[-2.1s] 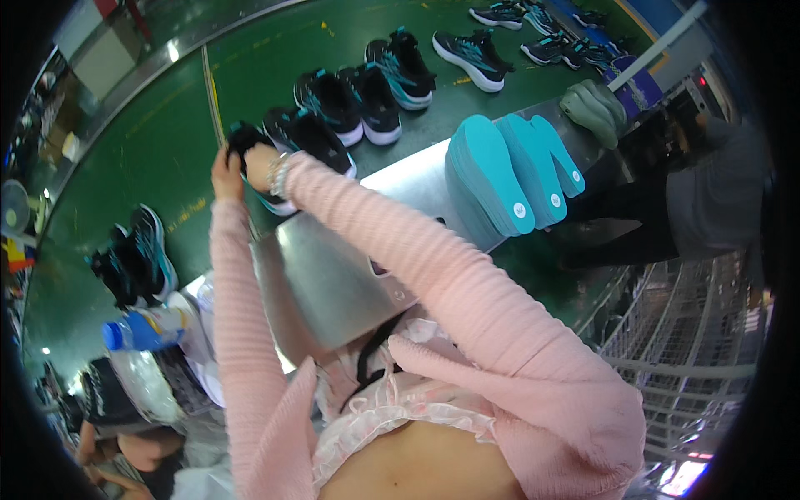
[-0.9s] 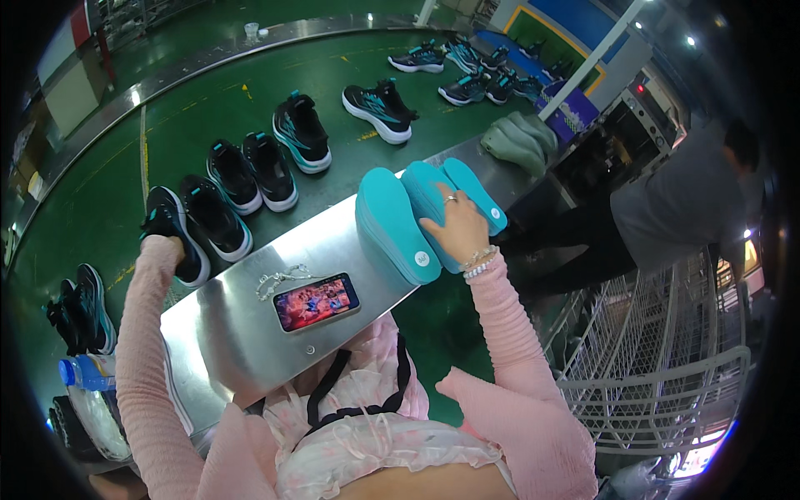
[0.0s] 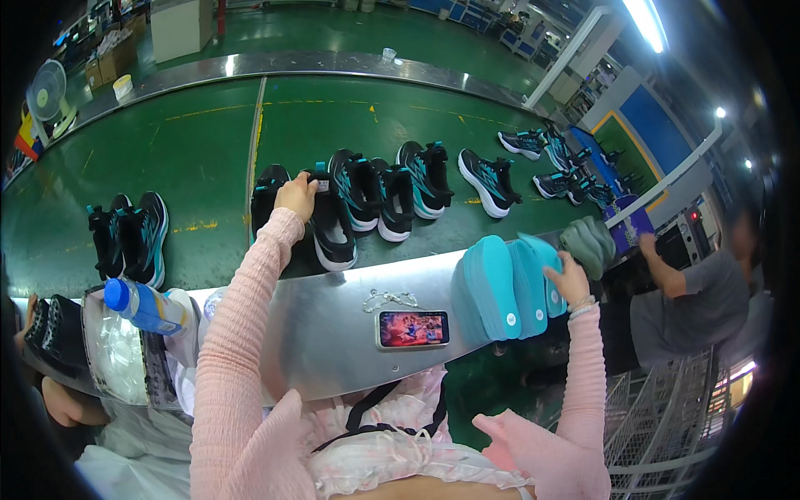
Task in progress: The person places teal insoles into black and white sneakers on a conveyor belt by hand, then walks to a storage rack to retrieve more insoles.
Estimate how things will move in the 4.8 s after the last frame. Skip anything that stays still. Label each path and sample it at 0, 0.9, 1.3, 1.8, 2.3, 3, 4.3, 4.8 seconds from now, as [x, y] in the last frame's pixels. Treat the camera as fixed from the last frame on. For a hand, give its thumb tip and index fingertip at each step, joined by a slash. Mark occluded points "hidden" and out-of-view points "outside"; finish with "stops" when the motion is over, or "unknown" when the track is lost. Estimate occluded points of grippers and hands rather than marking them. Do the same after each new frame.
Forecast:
black and teal sneaker: [329, 222] [320, 227] [323, 228] [316, 227] [310, 215] [304, 216] [295, 217] [286, 221]
black and teal sneaker: [391, 199] [391, 199] [391, 199] [391, 199] [391, 199] [391, 199] [358, 190] [414, 204]
teal insole: [548, 269] [331, 229] [333, 224] [326, 220] hidden hidden hidden hidden
left hand: [317, 180]/[308, 177] [311, 184]/[301, 191] [309, 185]/[300, 190] [302, 183]/[296, 182] [302, 184]/[297, 182] [291, 193]/[283, 184] [301, 221]/[299, 215] [274, 238]/[271, 233]
right hand: [542, 273]/[553, 255] [326, 218]/[330, 216] [325, 215]/[332, 218] [325, 224]/[330, 220] [307, 215]/[309, 217] [296, 202]/[298, 204] [333, 223]/[343, 207] [448, 220]/[451, 203]

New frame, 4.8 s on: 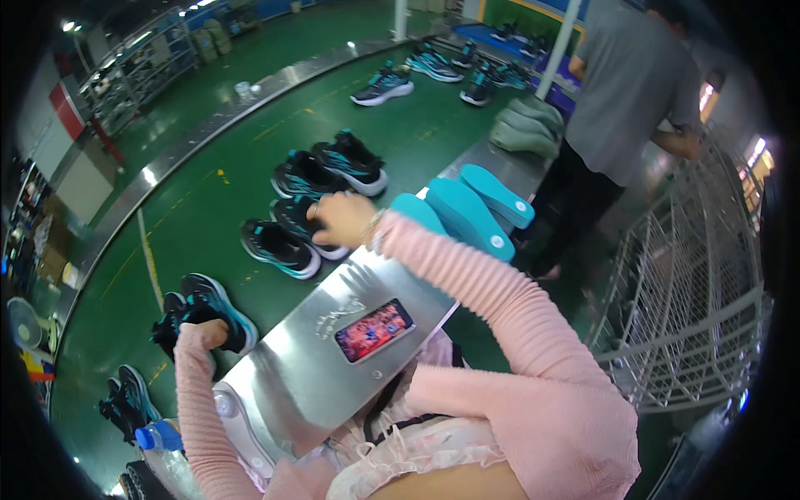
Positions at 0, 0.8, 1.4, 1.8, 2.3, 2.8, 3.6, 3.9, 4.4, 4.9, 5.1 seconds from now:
black and teal sneaker: [220, 312] [209, 315] [203, 316] [197, 321] [185, 335] stops
black and teal sneaker: [279, 247] [279, 247] [279, 247] [279, 247] [279, 247] [279, 247] [279, 247] [246, 277] [252, 290] [232, 283] [260, 259]
black and teal sneaker: [306, 225] [286, 248] stops
small stack of teal insoles: [496, 195] [476, 188] [479, 196] [482, 180] [503, 170] [493, 180] stops
teal insole: hidden hidden hidden hidden [490, 188] [475, 200] [483, 197] [489, 178] [267, 267] hidden hidden
left hand: [218, 334]/[217, 329] [170, 307]/[177, 306] [171, 307]/[170, 307] [166, 315]/[163, 316] [139, 380]/[139, 380] [172, 491]/[170, 493] [186, 371]/[182, 360] [234, 257]/[224, 254] [225, 266]/[226, 271] [225, 290]/[222, 276] [231, 282]/[231, 268]
right hand: [320, 236]/[317, 216] [479, 214]/[493, 183] [479, 211]/[494, 181] [486, 199]/[495, 171] [503, 183]/[514, 160] [482, 223]/[485, 191] [497, 208]/[505, 188] [499, 195]/[511, 175] [283, 271]/[286, 270] [227, 298]/[233, 295] [237, 283]/[241, 278]

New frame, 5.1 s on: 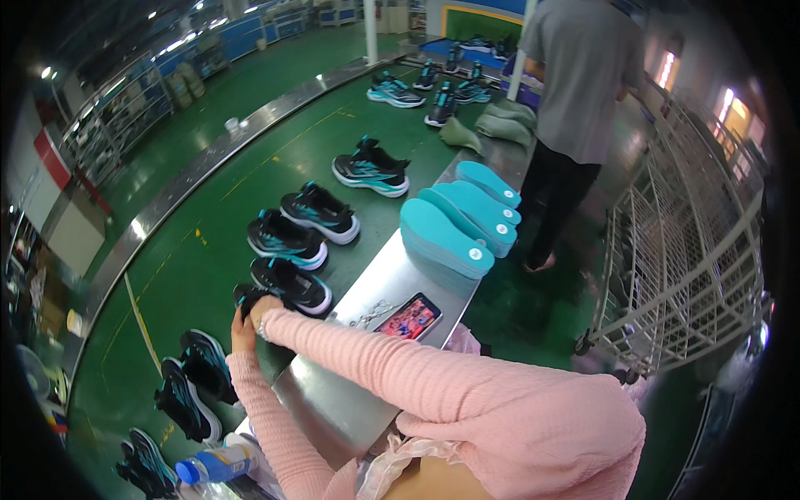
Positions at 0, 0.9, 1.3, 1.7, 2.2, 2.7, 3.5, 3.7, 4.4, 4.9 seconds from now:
black and teal sneaker: [255, 305] [234, 346] [239, 343] [241, 343] [202, 386] stops
black and teal sneaker: [291, 285] [291, 285] [291, 285] [291, 285] [251, 317] [251, 327] [243, 326] [240, 329] [250, 331] [244, 337]
teal insole: hidden [455, 200] [455, 200] [455, 200] [455, 200] [441, 189] hidden hidden hidden hidden
teal insole: [465, 219] [425, 209] [449, 199] [430, 221] stops
left hand: [234, 330]/[231, 317] [241, 351]/[233, 351] [246, 359]/[238, 358] [238, 354]/[230, 351] [278, 321]/[263, 315] [241, 335]/[219, 334] [233, 326]/[225, 320] [231, 332]/[224, 323] [257, 336]/[240, 326] [254, 353]/[254, 347]
right hand: [239, 330]/[242, 325] [416, 229]/[422, 224] [443, 189]/[443, 192] [433, 227]/[433, 217] [456, 197]/[458, 178] [450, 189]/[451, 167] [246, 331]/[249, 330] [239, 332]/[242, 330] [415, 296]/[416, 288] [410, 319]/[411, 300]

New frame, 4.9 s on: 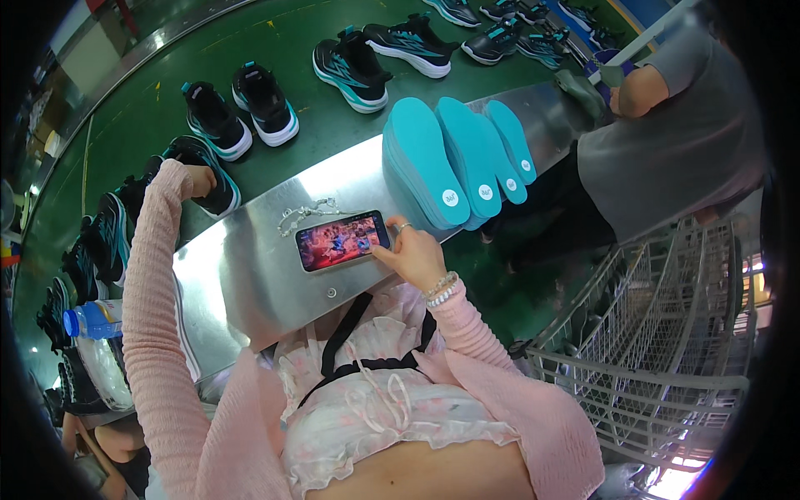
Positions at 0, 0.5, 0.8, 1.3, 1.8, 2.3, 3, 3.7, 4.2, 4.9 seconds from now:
black and teal sneaker: [204, 175] [190, 181] [162, 194] stops
black and teal sneaker: [216, 120] [216, 120] [211, 127] [245, 128] [257, 142] [256, 145] [235, 143] [231, 152] [216, 157] [214, 159]
teal insole: [469, 155] [469, 155] [469, 155] [466, 153] [469, 145] [259, 141] hidden hidden hidden hidden
left hand: [201, 198]/[207, 191] [177, 158]/[180, 153] [224, 142]/[225, 114] [274, 135]/[282, 113] [250, 130]/[221, 116] [231, 126]/[225, 118] [219, 144]/[222, 134] [236, 152]/[230, 151] [200, 154]/[185, 122] [190, 139]/[181, 124]
right hand: [377, 250]/[393, 229] [387, 241]/[395, 229] [496, 187]/[500, 176] [461, 180]/[480, 144] [422, 178]/[443, 133] [276, 149]/[283, 145] [229, 153]/[235, 154] [394, 220]/[386, 225] [387, 223]/[379, 225] [404, 218]/[393, 224]

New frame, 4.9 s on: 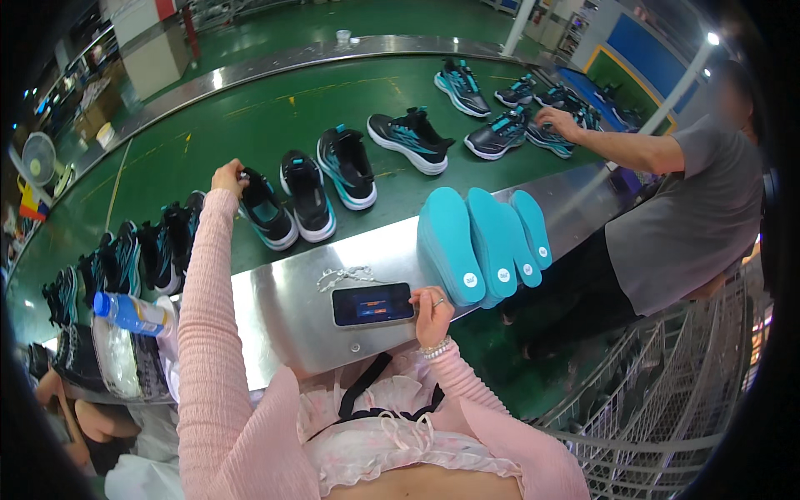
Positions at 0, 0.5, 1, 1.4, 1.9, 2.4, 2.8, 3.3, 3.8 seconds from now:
black and teal sneaker: [265, 210] [245, 214] stops
black and teal sneaker: [308, 195] [308, 195] [308, 195] [308, 195] [289, 199] [298, 207] [300, 208] [297, 212] [279, 202]
teal insole: [492, 241] [492, 241] [492, 241] [492, 241] [494, 230] [495, 234] [513, 225] [310, 185] hidden
left hand: [245, 185]/[239, 169] [203, 168]/[200, 157] [90, 382]/[82, 375] [105, 368]/[98, 361] [296, 231]/[294, 205] [304, 203]/[286, 179] [287, 176]/[278, 165] [271, 173]/[268, 174] [269, 180]/[263, 180]
right hand: [427, 292]/[417, 297] [414, 294]/[404, 294] [386, 325]/[376, 317] [455, 288]/[457, 276] [481, 242]/[502, 221] [485, 254]/[513, 224] [505, 225]/[529, 205] [301, 178]/[301, 191] [272, 210]/[279, 201]

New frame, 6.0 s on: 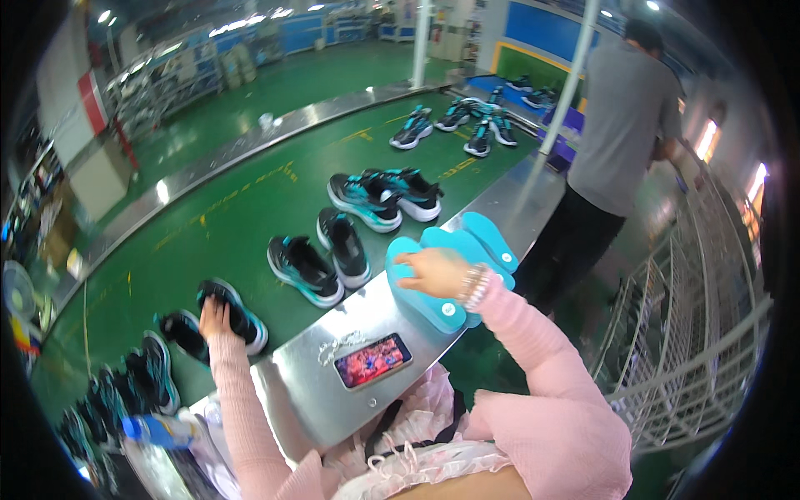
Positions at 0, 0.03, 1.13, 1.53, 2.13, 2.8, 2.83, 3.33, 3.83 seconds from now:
black and teal sneaker: [305, 270] [305, 270] [282, 282] [290, 277] [292, 272] [304, 276] [303, 274] [296, 279] [290, 286]
teal insole: [424, 284] [419, 286] [348, 263] [311, 272] hidden hidden hidden hidden hidden
left hand: [204, 304]/[208, 296] [208, 301]/[212, 295] [294, 281]/[271, 271] [286, 254]/[286, 258] [277, 266]/[275, 258] [291, 289]/[286, 287] [289, 289]/[285, 281] [285, 304]/[277, 296] [284, 309]/[283, 304]
right hand: [402, 286]/[400, 263] [412, 290]/[411, 267] [372, 273]/[370, 269] [319, 279]/[322, 277] [292, 284]/[295, 283] [423, 332]/[416, 331] [423, 335]/[416, 334] [419, 343]/[413, 341] [426, 340]/[421, 339]

